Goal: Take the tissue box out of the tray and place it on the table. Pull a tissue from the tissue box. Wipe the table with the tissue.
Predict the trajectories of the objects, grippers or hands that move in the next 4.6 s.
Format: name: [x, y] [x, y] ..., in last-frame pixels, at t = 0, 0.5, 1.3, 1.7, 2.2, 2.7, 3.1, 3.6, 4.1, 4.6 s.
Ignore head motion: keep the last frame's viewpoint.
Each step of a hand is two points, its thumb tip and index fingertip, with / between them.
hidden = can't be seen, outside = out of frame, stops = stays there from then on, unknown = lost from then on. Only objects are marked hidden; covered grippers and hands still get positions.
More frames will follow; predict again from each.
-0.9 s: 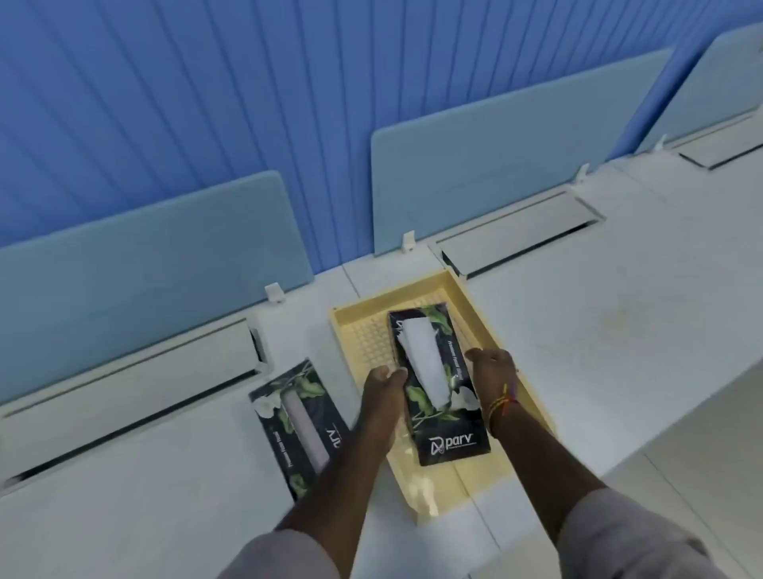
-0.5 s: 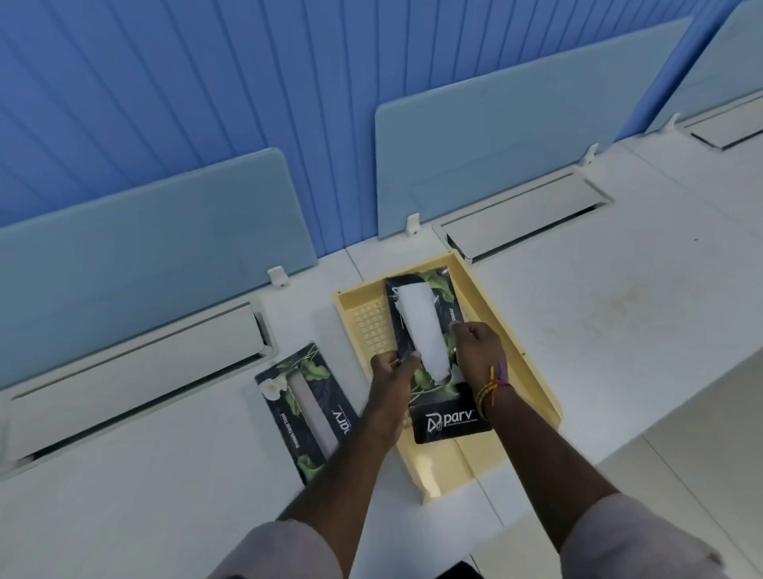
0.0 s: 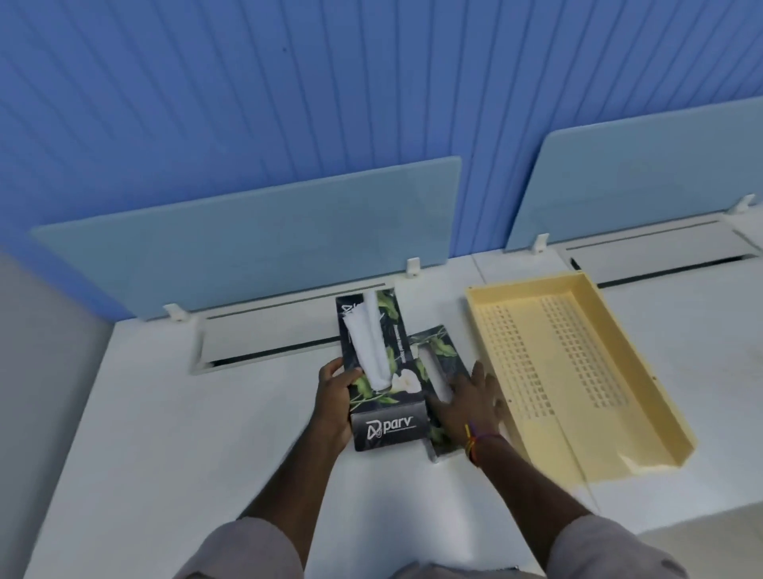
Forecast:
black floral tissue box with tissues sticking out: [380, 367] [388, 384] [464, 381] [463, 381] stops
empty black floral tissue box: [441, 384] [511, 325] [564, 368] stops
white tissue: hidden hidden hidden [472, 347] [478, 349] [481, 344] [505, 324] [450, 341] [329, 403] [323, 373]
left hand: [361, 374]/[350, 363] [373, 385]/[364, 381] [462, 372]/[422, 359] [456, 365]/[430, 350] [460, 348]/[443, 358] [455, 344]/[442, 348] [459, 346]/[445, 351] [403, 330]/[435, 356] [316, 393]/[322, 390] [234, 434]/[231, 428]
right hand: [426, 398]/[445, 392] [485, 353]/[513, 348] [457, 349]/[469, 350] [483, 344]/[483, 355] [490, 351]/[491, 356] [503, 333]/[495, 339] [508, 300]/[507, 304] [436, 336]/[427, 338] [333, 390]/[333, 396] [324, 362]/[325, 378]

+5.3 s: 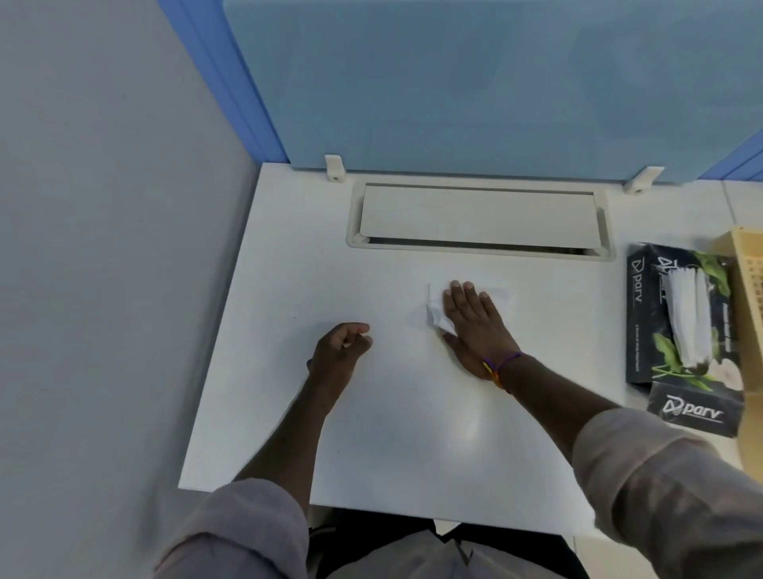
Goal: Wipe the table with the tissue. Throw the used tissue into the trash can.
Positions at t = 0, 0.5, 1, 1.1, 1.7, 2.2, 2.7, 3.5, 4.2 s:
white tissue: [459, 306] [408, 421] [552, 291] [511, 319] [495, 404] [481, 457] [487, 488] outside outside
left hand: [371, 337]/[372, 331] [373, 339]/[372, 337] [404, 347]/[404, 341] [403, 347]/[404, 342] [404, 346]/[404, 341] [421, 376]/[421, 369] [478, 475]/[482, 457] outside outside
right hand: [444, 328]/[450, 293] [402, 447]/[398, 412] [546, 301]/[538, 284] [517, 335]/[516, 308] [489, 436]/[491, 388] [474, 467]/[463, 444] [508, 441]/[469, 467] outside outside

